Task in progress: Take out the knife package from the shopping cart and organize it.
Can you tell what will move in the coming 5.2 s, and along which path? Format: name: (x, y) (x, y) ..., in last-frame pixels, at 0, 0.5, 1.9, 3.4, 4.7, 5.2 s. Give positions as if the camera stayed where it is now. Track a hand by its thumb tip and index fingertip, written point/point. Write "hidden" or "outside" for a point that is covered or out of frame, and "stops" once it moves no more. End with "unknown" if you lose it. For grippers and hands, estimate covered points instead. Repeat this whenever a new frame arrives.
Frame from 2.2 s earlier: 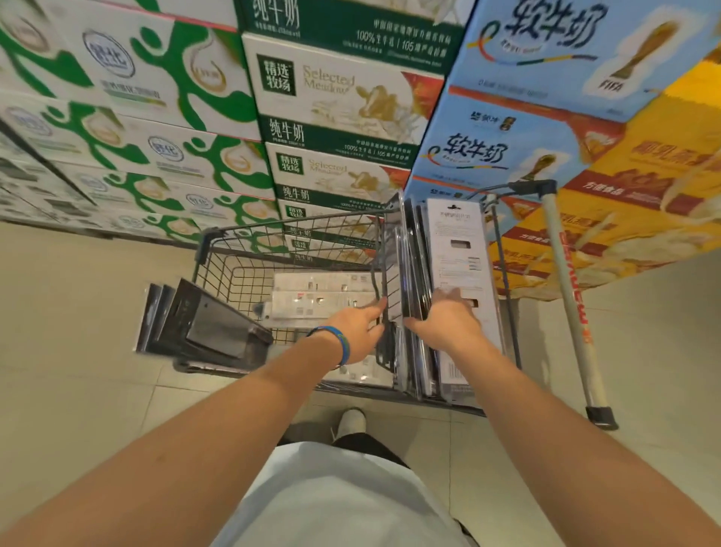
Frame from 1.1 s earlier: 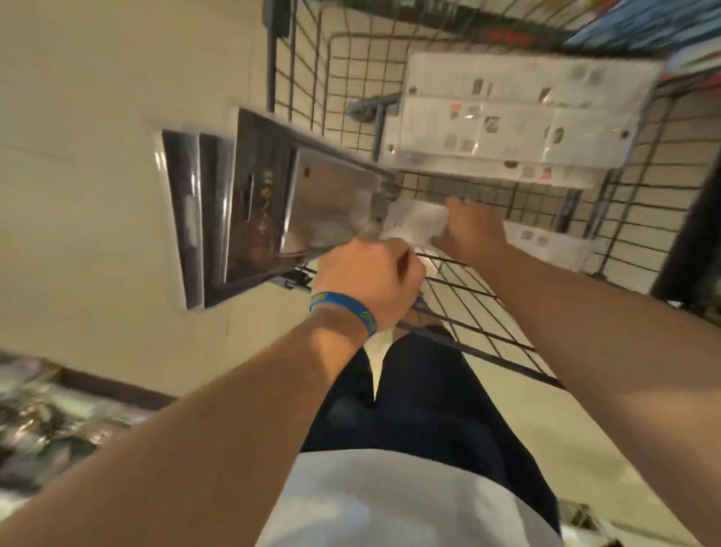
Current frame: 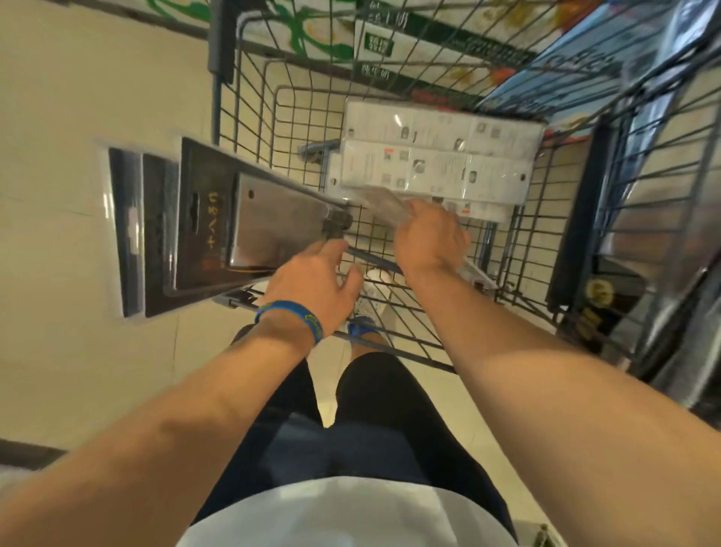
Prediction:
yellow and white knife package: (411, 226) (358, 182) (344, 202) (347, 172) (300, 203) (370, 140)
yellow and white package with wood-handled knife: (434, 173) (434, 173) (417, 152) (487, 165) (343, 101) (407, 107)
left hand: (359, 260)/(346, 241) (366, 165)/(373, 175) (324, 174)/(346, 184) (332, 156)/(356, 166) (315, 212)/(313, 210) (432, 177)/(405, 130)
right hand: (411, 221)/(403, 208) (392, 208)/(393, 179) (411, 161)/(410, 169) (527, 123)/(518, 136) (444, 151)/(443, 150) unknown

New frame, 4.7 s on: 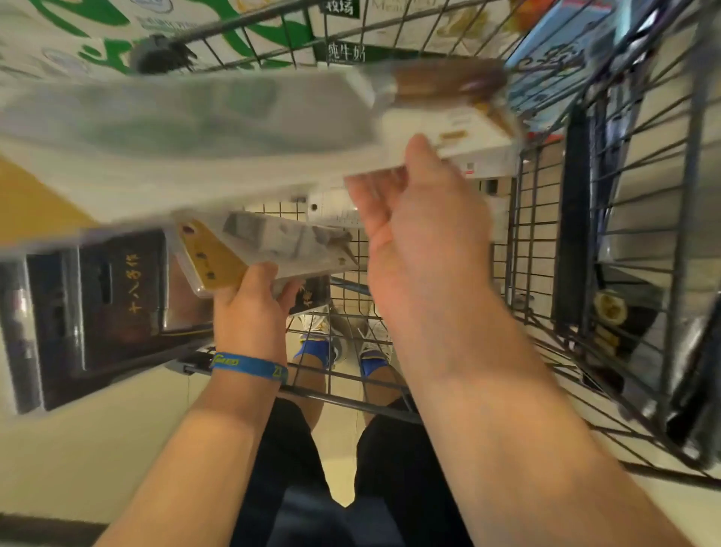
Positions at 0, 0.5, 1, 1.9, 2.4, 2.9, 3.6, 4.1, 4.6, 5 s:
yellow and white knife package: (270, 248) (327, 169) (252, 174) (274, 197) (290, 217) (303, 202) (274, 216) (290, 221) (287, 231) (276, 233)
yellow and white package with wood-handled knife: (259, 141) (340, 136) hidden hidden (310, 211) (298, 199) (283, 184) (274, 158) (291, 199) (296, 188)
yellow and white knife package: (338, 208) (338, 208) (338, 208) (296, 166) (265, 177) (202, 185) hidden hidden hidden (244, 202)
yellow and white knife package: (412, 158) (412, 158) (412, 158) (412, 158) (412, 158) (412, 158) (399, 177) (359, 191) (327, 202) (355, 187)
left hand: (267, 259)/(262, 257) (383, 204)/(349, 159) (289, 162)/(284, 171) (313, 208)/(302, 207) (314, 197)/(317, 209) (356, 209)/(338, 208) (323, 220)/(314, 227) (328, 227)/(320, 235) (321, 235)/(314, 238) (311, 235)/(302, 243)

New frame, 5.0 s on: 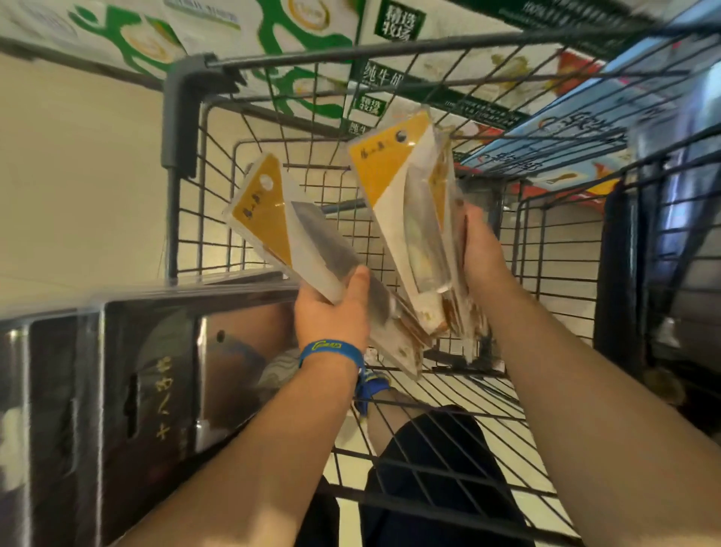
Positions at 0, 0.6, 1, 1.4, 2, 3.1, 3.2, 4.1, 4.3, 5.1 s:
yellow and white knife package: (321, 254) (349, 236) (334, 188) (318, 136) (329, 147) (377, 212) (386, 210) hidden hidden (398, 248)
yellow and white package with wood-handled knife: (346, 206) (379, 184) (341, 149) (360, 131) (370, 142) (411, 161) (419, 162) (408, 202) (402, 204) (420, 220)
yellow and white knife package: (445, 231) (446, 224) (458, 193) (365, 192) (361, 213) hidden hidden hidden hidden hidden
yellow and white knife package: (411, 214) (422, 215) (422, 189) (407, 184) (401, 199) (396, 219) (406, 213) (374, 188) (367, 193) (382, 196)
left hand: (361, 261)/(349, 269) (408, 258)/(406, 266) (386, 240)/(382, 248) (274, 139)/(366, 138) (439, 150)/(397, 151) (373, 160)/(356, 173) (377, 172)/(354, 187) (311, 188)/(294, 216) (311, 199)/(307, 222) (334, 207)/(338, 229)
right hand: (452, 200)/(424, 221) (464, 192)/(427, 218) (472, 160)/(435, 176) (461, 167)/(429, 193) (450, 173)/(436, 166) (498, 228)/(438, 211) (499, 219)/(452, 215) (422, 189)/(415, 212) (397, 185)/(387, 223) (421, 230)/(411, 271)

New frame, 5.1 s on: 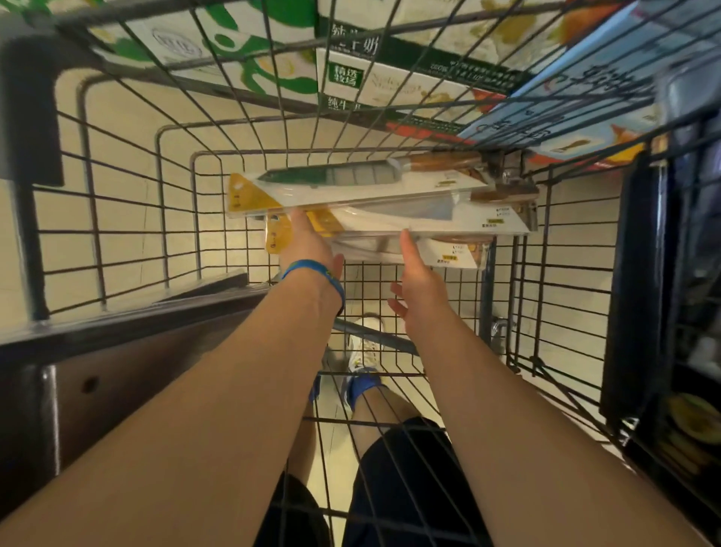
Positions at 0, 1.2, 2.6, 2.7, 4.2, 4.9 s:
yellow and white knife package: (377, 248) (538, 380) stops
left hand: (298, 206)/(308, 229) (289, 443)/(304, 458) outside outside unknown
right hand: (403, 225)/(396, 271) (469, 473)/(445, 456) outside outside outside outside

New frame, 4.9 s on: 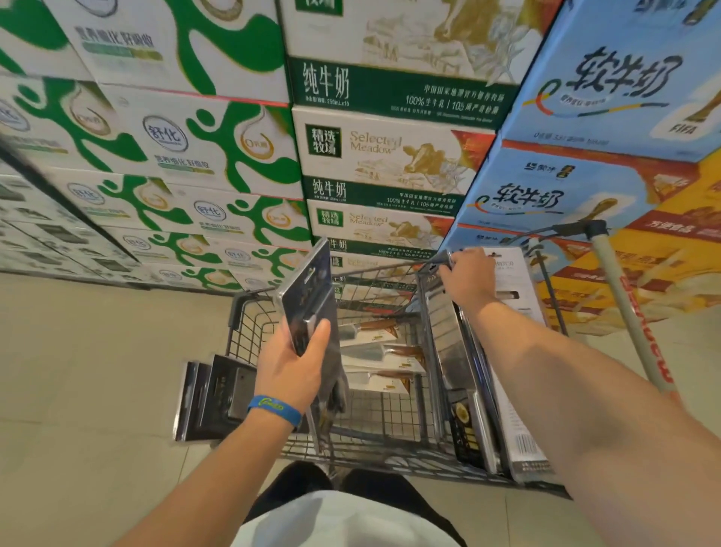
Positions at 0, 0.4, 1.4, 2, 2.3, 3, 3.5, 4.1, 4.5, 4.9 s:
black cleaver package: (319, 344) (326, 354) (314, 362) (302, 430) (352, 418) (367, 399) (362, 407) (363, 407) (363, 422) (365, 409)
black cleaver packages with gold label: (456, 361) (455, 366) (362, 249) (320, 433) (360, 424) (375, 405) (370, 419) (383, 407) (379, 428) (382, 417)
white-backed cleaver package: (520, 350) (520, 350) (520, 350) (520, 350) (520, 350) (520, 350) (520, 350) (520, 350) (469, 352) (465, 338)
left hand: (323, 322)/(322, 334) (324, 320)/(325, 348) (300, 309)/(304, 329) (298, 407)/(304, 419) (366, 432)/(361, 429) (368, 430)/(373, 373) (349, 390)/(360, 378) (351, 434)/(347, 411) (362, 429)/(353, 418) (360, 411)/(346, 369)
right hand: (443, 263)/(455, 266) (452, 264)/(461, 275) (427, 132)/(409, 116) (330, 404)/(325, 389) (343, 441)/(355, 433) (368, 402)/(374, 368) (370, 396)/(377, 387) (334, 478)/(349, 466) (479, 325)/(492, 313) (472, 299)/(467, 308)

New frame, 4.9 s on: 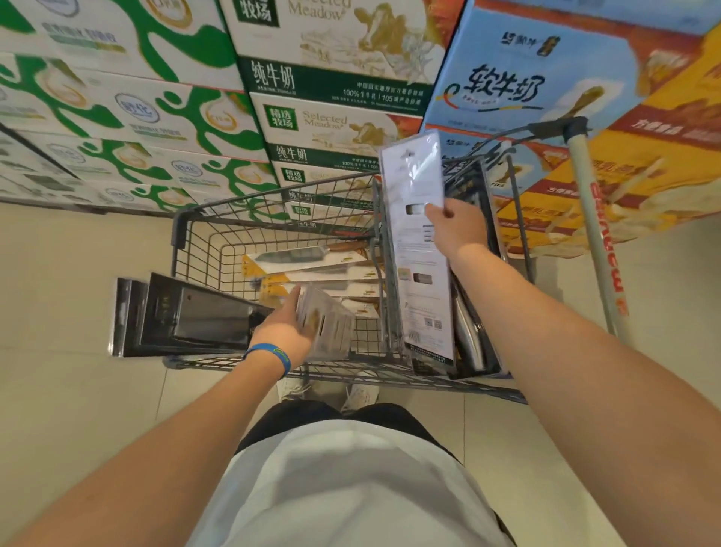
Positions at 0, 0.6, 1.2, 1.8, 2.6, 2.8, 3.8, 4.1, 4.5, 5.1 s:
black cleaver package: (318, 321) (292, 326) (294, 312) (295, 299) (314, 296) (314, 297) (317, 297) (316, 297) (317, 297) (311, 293)
black cleaver packages with gold label: (330, 327) (305, 331) hidden hidden hidden hidden hidden hidden hidden hidden
white-backed cleaver package: (420, 248) (393, 30) (287, 331) (302, 331) (326, 333) stops
black cleaver package: hidden (412, 295) (412, 295) (412, 295) (411, 269) (390, 264) (387, 272) stops
black cleaver package with steel handle: (445, 302) (445, 302) (445, 302) (445, 302) (431, 266) (425, 269) (408, 281) (411, 283) (410, 287) (420, 267)
black cleaver package with white back: (479, 276) (479, 276) (479, 276) (479, 276) (479, 276) (479, 276) (434, 277) (437, 275) (426, 276) (445, 295)
left hand: (311, 322)/(297, 282) (266, 323)/(273, 275) (274, 339)/(279, 311) (301, 308)/(288, 278) (308, 303)/(302, 279) (307, 304)/(303, 280) (310, 306)/(303, 282) (308, 305)/(301, 283) (310, 305)/(303, 283) (299, 306)/(297, 282)
right hand: (430, 205)/(425, 216) outside (268, 267)/(277, 287) (338, 291)/(308, 304) (419, 243)/(443, 229) (396, 259)/(404, 252) (402, 247)/(413, 220) (418, 259)/(434, 202) (397, 257)/(396, 232) (420, 260)/(429, 244)

